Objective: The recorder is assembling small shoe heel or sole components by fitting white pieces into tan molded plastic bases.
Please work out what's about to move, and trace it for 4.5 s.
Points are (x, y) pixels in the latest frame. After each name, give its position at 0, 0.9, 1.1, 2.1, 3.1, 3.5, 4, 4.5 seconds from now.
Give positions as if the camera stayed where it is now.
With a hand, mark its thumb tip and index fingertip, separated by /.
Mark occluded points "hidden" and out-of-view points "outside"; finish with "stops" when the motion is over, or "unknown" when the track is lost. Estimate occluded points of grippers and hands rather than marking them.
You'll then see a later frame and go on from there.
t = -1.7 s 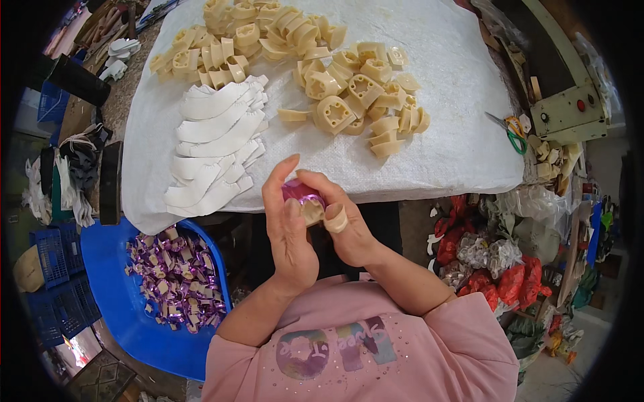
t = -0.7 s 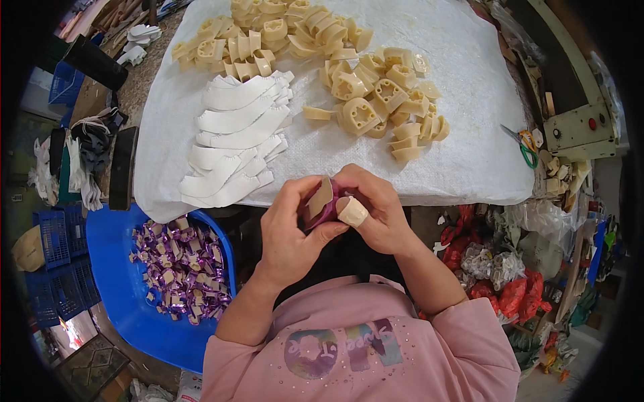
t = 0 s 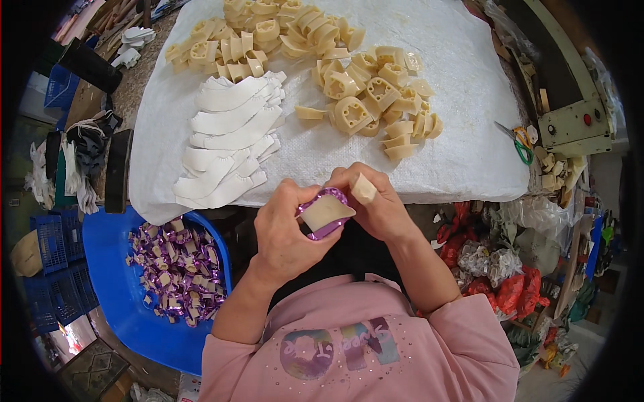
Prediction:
purple foil-wrapped heel: (326, 213) (315, 200) (254, 207) hidden hidden hidden hidden hidden
curved white strip with purple foil face: hidden (207, 184) (207, 184) (214, 183) (258, 181) (297, 175) (377, 184) (343, 171)
tan plastic heel base: hidden hidden hidden hidden hidden (394, 147) (376, 144) (393, 152)
left hand: (339, 218)/(317, 192) (325, 196)/(300, 188) (266, 204)/(236, 197) (239, 203)/(236, 191) (246, 184)/(270, 165) (284, 175)/(308, 161) (373, 186)/(384, 163) (352, 176)/(361, 156)
right hand: (339, 185)/(332, 190) (326, 184)/(313, 174) (300, 183)/(290, 166) (231, 176)/(222, 173) (378, 169)/(402, 151) (398, 172)/(401, 149) (391, 169)/(383, 146) (406, 178)/(406, 160)

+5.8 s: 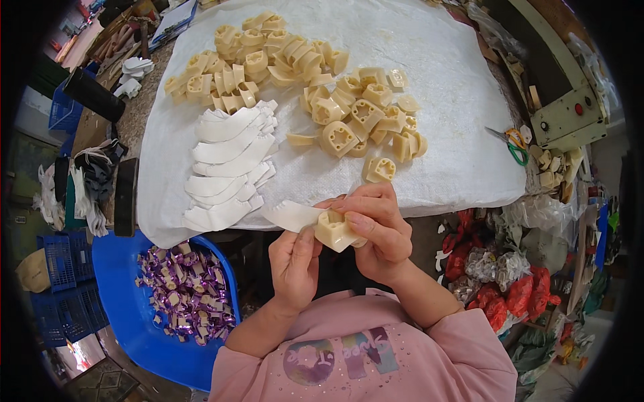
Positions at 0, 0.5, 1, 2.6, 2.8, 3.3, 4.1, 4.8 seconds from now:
curved white strip with purple foil face: (300, 216) (308, 214) (322, 220) (331, 227) (334, 225) (322, 219) (319, 215) (338, 227)
tan plastic heel base: (337, 230) (334, 221) (329, 222) (327, 243) (331, 237) (321, 221) (328, 226) (330, 225)
left hand: (301, 232)/(322, 202) (298, 223)/(308, 202) (317, 230)/(318, 214) (318, 244)/(317, 247) (322, 243)/(323, 243) (316, 231)/(311, 234) (320, 221)/(314, 213) (329, 232)/(322, 227)
right hand: (344, 223)/(345, 217) (344, 223)/(346, 216) (349, 234)/(342, 230) (357, 216)/(340, 210) (360, 219)/(342, 217) (349, 218)/(331, 211) (339, 215)/(330, 201) (351, 232)/(341, 215)

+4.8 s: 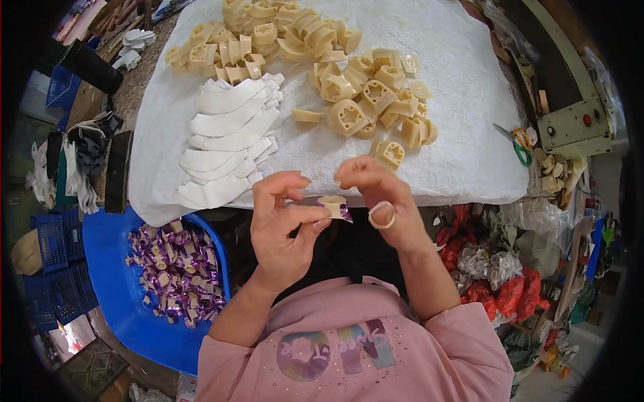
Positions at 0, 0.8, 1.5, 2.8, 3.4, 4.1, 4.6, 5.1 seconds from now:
curved white strip with purple foil face: (340, 210) (325, 215) (313, 204) (320, 231) (330, 201) (227, 216) hidden hidden
tan plastic heel base: (332, 207) (331, 230) (320, 219) (322, 218) (328, 218) (221, 222) hidden hidden
left hand: (330, 216)/(323, 209) (318, 221)/(323, 182) (303, 209)/(304, 175) (322, 229)/(319, 198) (341, 216)/(315, 205) (234, 221)/(209, 213) (193, 236)/(187, 228) (219, 195)/(225, 197)
right hand: (354, 216)/(344, 198) (333, 208)/(320, 191) (328, 218)/(305, 190) (328, 208)/(332, 205) (342, 194)/(320, 197) (279, 203)/(266, 182) (236, 203)/(230, 196) (238, 181)/(227, 180)

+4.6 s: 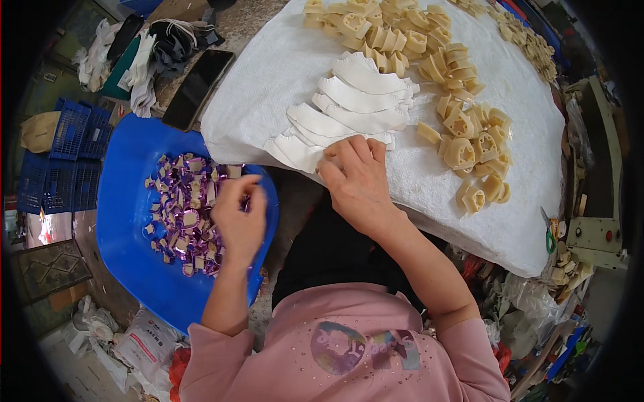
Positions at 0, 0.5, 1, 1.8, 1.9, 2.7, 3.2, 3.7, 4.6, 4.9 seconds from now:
tan plastic heel base: (474, 199) (474, 199) (474, 199) (468, 191) (470, 192) (467, 228) (442, 234) (437, 223) (442, 231) (433, 221)
curved white strip with purple foil face: (324, 167) (316, 162) (431, 134) (469, 207) (480, 214) (429, 194) (415, 208) (428, 206) (440, 229) (437, 217)
left hand: (258, 189)/(255, 178) (313, 162)/(316, 166) (305, 171)/(319, 183) (457, 208)/(464, 202) (463, 218)/(469, 205) (414, 197)/(430, 183) (407, 221)/(425, 202) (404, 210)/(414, 197) (437, 232)/(438, 221) (446, 226)/(421, 231)
right hand: (330, 178)/(327, 169) (340, 158)/(331, 152) (435, 131)/(438, 126) (465, 215)/(471, 197) (471, 214)/(478, 196) (456, 227)/(481, 217) (435, 229)/(460, 228) (432, 230)/(448, 225) (435, 235)/(446, 224) (421, 239)/(434, 234)

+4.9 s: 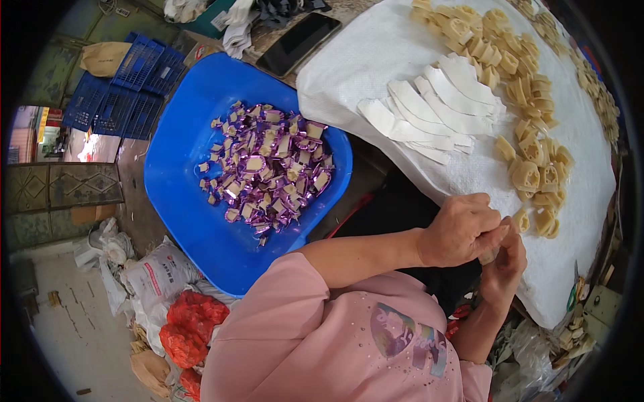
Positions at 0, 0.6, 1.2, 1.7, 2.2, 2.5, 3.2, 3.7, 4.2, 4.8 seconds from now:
tan plastic heel base: (492, 227) (481, 198) (483, 236) (480, 242) (481, 232) (484, 230) (491, 235) (482, 237) (493, 255) (488, 233)
curved white strip with purple foil face: (497, 222) (498, 194) (491, 235) (481, 232) (483, 231) (487, 226) (491, 239) (478, 227) (477, 224) (476, 221)
left hand: (504, 235)/(481, 233) (464, 206)/(473, 207) (470, 238)/(478, 238) (471, 242)/(470, 236) (473, 235)/(472, 230) (480, 237)/(478, 228) (484, 241)/(487, 241) (479, 238)/(492, 211) (490, 238)/(496, 206) (476, 220)/(483, 188)
right hand: (477, 242)/(489, 241) (484, 247)/(505, 236) (495, 248)/(487, 228) (486, 240)/(483, 218) (492, 225)/(494, 194) (480, 243)/(487, 226) (521, 249)/(517, 221) (468, 246)/(494, 220) (491, 233)/(483, 226) (480, 239)/(486, 209)

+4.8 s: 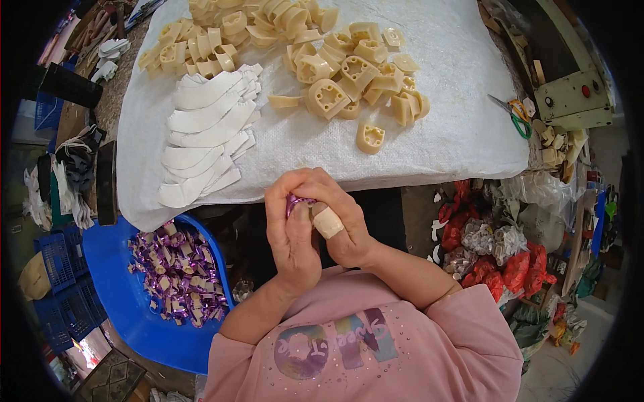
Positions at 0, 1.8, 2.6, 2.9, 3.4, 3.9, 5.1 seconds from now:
tan plastic heel base: (307, 209) (317, 204) (220, 215) hidden hidden hidden hidden
curved white strip with purple foil face: (295, 204) (313, 187) (223, 206) hidden hidden hidden hidden
tan plastic heel base: (370, 138) (370, 138) (370, 138) (370, 138) (370, 138) (370, 138) (361, 149)
curved white strip with purple foil face: (206, 92) (206, 92) (206, 92) (206, 92) (206, 92) (201, 97) (280, 170)
left hand: (293, 204)/(284, 164) (332, 207)/(303, 191) (235, 215)/(204, 207) (157, 266)/(137, 268) (206, 177)/(197, 154) (222, 148)/(216, 126) (270, 169)/(290, 151)
right hand: (311, 217)/(291, 186) (326, 183)/(311, 183) (271, 189)/(257, 166) (248, 161)/(231, 147) (245, 103)/(222, 92) (229, 95)/(216, 93) (363, 162)/(365, 139)

